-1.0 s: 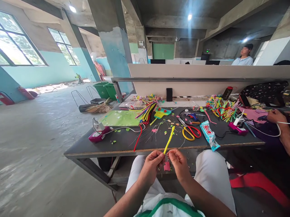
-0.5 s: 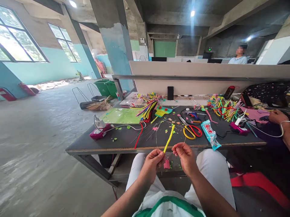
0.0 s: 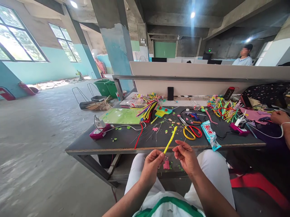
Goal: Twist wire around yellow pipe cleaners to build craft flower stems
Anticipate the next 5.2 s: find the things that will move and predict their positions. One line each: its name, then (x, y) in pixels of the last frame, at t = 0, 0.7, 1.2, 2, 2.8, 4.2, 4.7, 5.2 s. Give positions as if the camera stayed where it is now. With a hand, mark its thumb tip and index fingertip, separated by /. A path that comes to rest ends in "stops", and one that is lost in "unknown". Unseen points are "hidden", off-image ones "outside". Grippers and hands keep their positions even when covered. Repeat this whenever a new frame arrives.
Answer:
left hand: (164, 153)/(163, 158) (164, 152)/(164, 155) (166, 154)/(165, 159) (165, 156)/(164, 160) (163, 154)/(163, 159) (167, 152)/(169, 157) (161, 152)/(161, 154) (150, 134)/(150, 129)
right hand: (179, 146)/(177, 142) (173, 149)/(172, 147) (176, 148)/(174, 145) (186, 140)/(184, 141) (174, 147)/(172, 145) (168, 152)/(164, 150) (169, 151)/(165, 153) (166, 154)/(162, 157)

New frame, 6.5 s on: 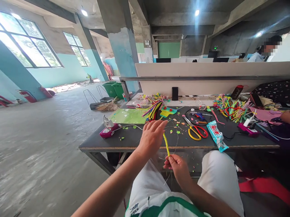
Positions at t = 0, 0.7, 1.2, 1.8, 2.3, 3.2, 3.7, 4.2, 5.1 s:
yellow pipe cleaner stem with thin wire: (166, 145) (166, 146) (170, 140) (173, 138) (171, 139) (171, 140) (171, 141) (175, 138) (175, 137)
left hand: (163, 131)/(167, 122) (169, 130)/(174, 128) (166, 120)/(171, 113) (160, 129)/(162, 125) (155, 127)/(158, 126) (155, 144)/(156, 143) (155, 141)/(155, 141) (160, 137)/(160, 137) (177, 153)/(179, 149)
right hand: (169, 155)/(166, 160) (170, 156)/(166, 160) (173, 153)/(169, 157) (175, 151)/(171, 154) (173, 152)/(170, 155) (173, 154)/(169, 157) (172, 155)/(168, 158) (176, 151)/(171, 153) (178, 150)/(173, 150)

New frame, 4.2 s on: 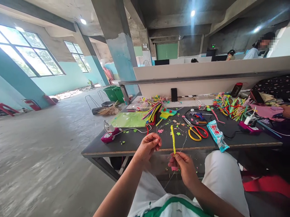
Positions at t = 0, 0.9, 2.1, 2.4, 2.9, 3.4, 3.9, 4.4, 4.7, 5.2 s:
yellow pipe cleaner stem with thin wire: (174, 140) (174, 139) (167, 145) (166, 146) (163, 146) (164, 145) (166, 146) stops
left hand: (159, 140)/(159, 139) (176, 155)/(178, 151) (164, 161)/(169, 158) (166, 162)/(170, 158) (164, 159)/(168, 159) (163, 158)/(165, 162) (165, 160)/(167, 165) stops
right hand: (175, 153)/(171, 155) (177, 152)/(172, 152) (167, 159)/(164, 159) (166, 159)/(163, 161) (163, 162)/(160, 162) (182, 143)/(179, 142) (181, 146)/(180, 145) (182, 139)/(178, 140) (182, 134)/(179, 137) (178, 134)/(176, 136)

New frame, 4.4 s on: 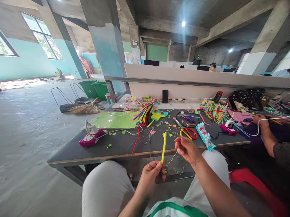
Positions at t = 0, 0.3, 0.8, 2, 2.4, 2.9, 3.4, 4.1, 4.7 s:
yellow pipe cleaner stem with thin wire: (164, 148) (165, 150) (164, 149) (165, 150) (166, 152) (162, 147) (162, 148) (159, 145) (161, 142)
left hand: (162, 162)/(164, 167) (163, 162)/(164, 168) (162, 163)/(164, 168) (162, 162)/(163, 168) (163, 164)/(164, 169) (159, 162)/(160, 167) (160, 162)/(162, 166) (158, 160)/(160, 164) (160, 158)/(163, 160)
right hand: (180, 140)/(176, 141) (180, 135)/(176, 138) (177, 135)/(174, 137) (164, 134)/(159, 130) (161, 135)/(153, 132) (176, 121)/(173, 113) (169, 132)/(165, 130) (167, 129)/(164, 128) (164, 156)/(160, 152)

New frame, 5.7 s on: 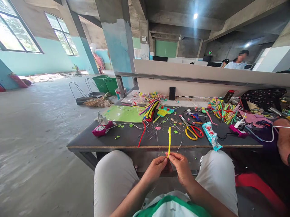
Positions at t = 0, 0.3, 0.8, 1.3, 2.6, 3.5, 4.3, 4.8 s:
left hand: (169, 158)/(170, 165) (168, 159)/(169, 164) (168, 159)/(169, 164) (166, 159)/(167, 163) (165, 158)/(164, 163) (166, 160)/(164, 164) (168, 161)/(166, 162) (170, 157)/(171, 157)
right hand: (169, 155)/(166, 153) (170, 155)/(166, 153) (169, 155)/(166, 155) (168, 160)/(165, 159) (168, 159)/(168, 161) (170, 158)/(169, 160) (169, 159)/(169, 163) (169, 159)/(168, 163)

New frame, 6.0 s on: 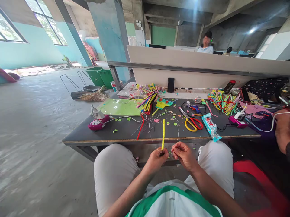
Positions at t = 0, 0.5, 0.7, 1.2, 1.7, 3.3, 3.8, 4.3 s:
yellow pipe cleaner stem with thin wire: (164, 135) (163, 136) (164, 137) (164, 137) (166, 138) (172, 137) stops
bundle of long multicolored pipe cleaners: (148, 101) (148, 101) (148, 101) (148, 101) (148, 101) (154, 101) (154, 102) (150, 101)
left hand: (170, 154)/(167, 156) (170, 155)/(168, 158) (171, 156)/(168, 159) (170, 157)/(167, 159) (169, 161)/(173, 157) (159, 116)/(158, 112) (150, 108)/(148, 106) (143, 104)/(141, 102)
right hand: (174, 148)/(174, 150) (174, 147)/(174, 150) (174, 147)/(173, 152) (174, 149)/(174, 153) (164, 156)/(160, 152) (169, 154)/(166, 153) stops

